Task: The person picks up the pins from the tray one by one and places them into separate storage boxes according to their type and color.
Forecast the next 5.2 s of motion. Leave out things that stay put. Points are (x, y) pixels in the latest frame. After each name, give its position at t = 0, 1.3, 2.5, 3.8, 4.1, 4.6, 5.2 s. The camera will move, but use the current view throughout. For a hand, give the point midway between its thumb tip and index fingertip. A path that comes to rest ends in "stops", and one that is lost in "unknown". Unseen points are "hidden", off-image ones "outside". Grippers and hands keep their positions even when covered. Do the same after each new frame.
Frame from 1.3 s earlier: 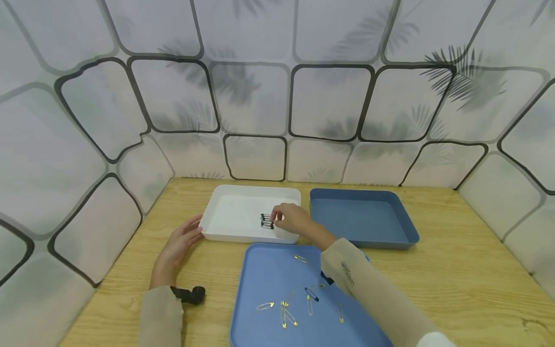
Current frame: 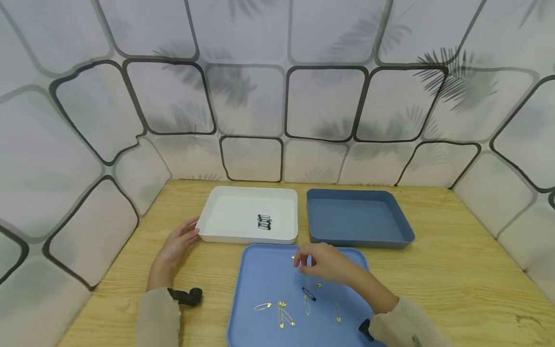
black safety pin: (309, 294) (308, 293) hidden (283, 236) (279, 228) (273, 222) (266, 220)
right hand: (298, 268) (308, 291) (307, 274) (285, 236) (280, 227) (274, 220) (269, 220)

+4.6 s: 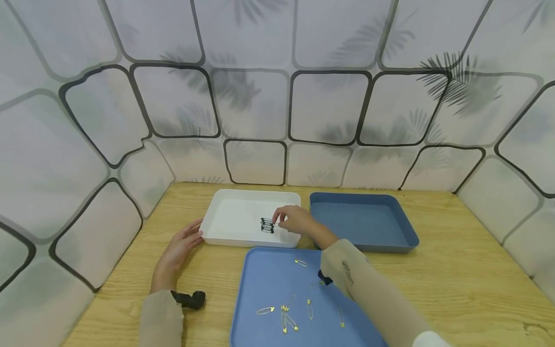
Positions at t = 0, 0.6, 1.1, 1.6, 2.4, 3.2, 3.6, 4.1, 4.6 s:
left hand: (203, 225) (202, 226) (203, 226) (203, 226) (200, 225) (223, 213) (248, 238) (263, 261) (267, 270)
right hand: (277, 223) (272, 223) (270, 223) (269, 223) (276, 214) (383, 216) (409, 222) (410, 231) (411, 231)

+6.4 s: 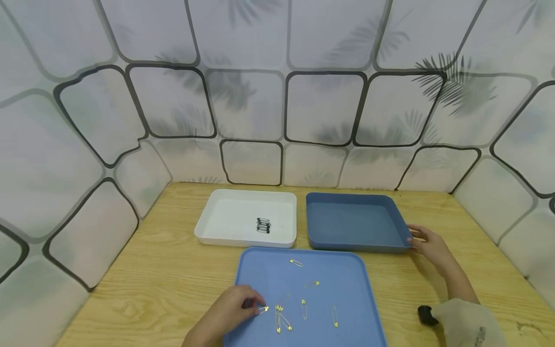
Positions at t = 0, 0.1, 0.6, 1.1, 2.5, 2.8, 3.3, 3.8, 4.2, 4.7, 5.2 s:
gold safety pin: (261, 309) (262, 311) (261, 310) (262, 310) (264, 289) (271, 270) (288, 246) (297, 230) (310, 225) (322, 220) (331, 218)
left hand: (263, 308) (262, 308) (263, 310) (263, 311) (264, 288) (269, 270) (288, 246) (297, 232) (311, 224) (322, 221) (331, 217)

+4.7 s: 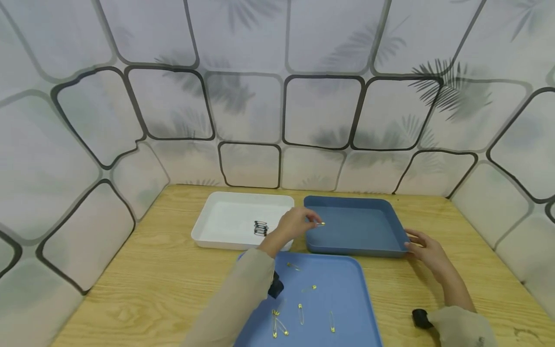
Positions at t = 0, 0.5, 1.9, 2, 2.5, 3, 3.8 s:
gold safety pin: (319, 223) (329, 221) (336, 224) (336, 225) (334, 226) stops
left hand: (319, 224) (329, 220) (334, 223) (335, 224) (335, 223) (339, 222) (317, 236)

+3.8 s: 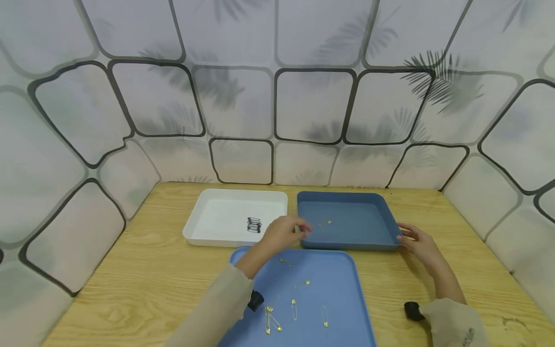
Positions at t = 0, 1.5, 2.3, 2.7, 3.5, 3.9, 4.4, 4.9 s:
gold safety pin: (285, 262) (287, 263) (284, 261) (285, 262) (292, 254) (301, 248) (311, 234) (320, 226)
left hand: (310, 232) (288, 258) (285, 262) (286, 263) (292, 255) (300, 247) (310, 234) (319, 224)

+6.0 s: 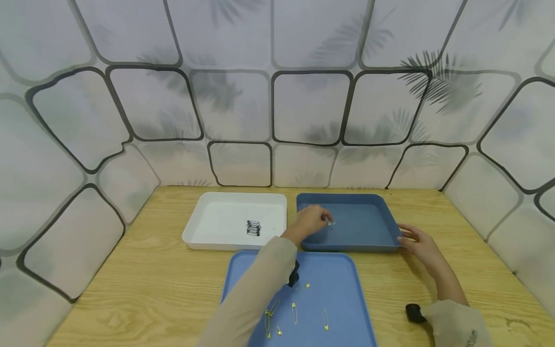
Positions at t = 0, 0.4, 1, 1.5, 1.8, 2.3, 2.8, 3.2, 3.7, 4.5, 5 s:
left hand: (329, 222) (328, 225) (328, 226) (328, 222) (331, 223) (323, 239) (313, 255) (310, 264) (305, 278) stops

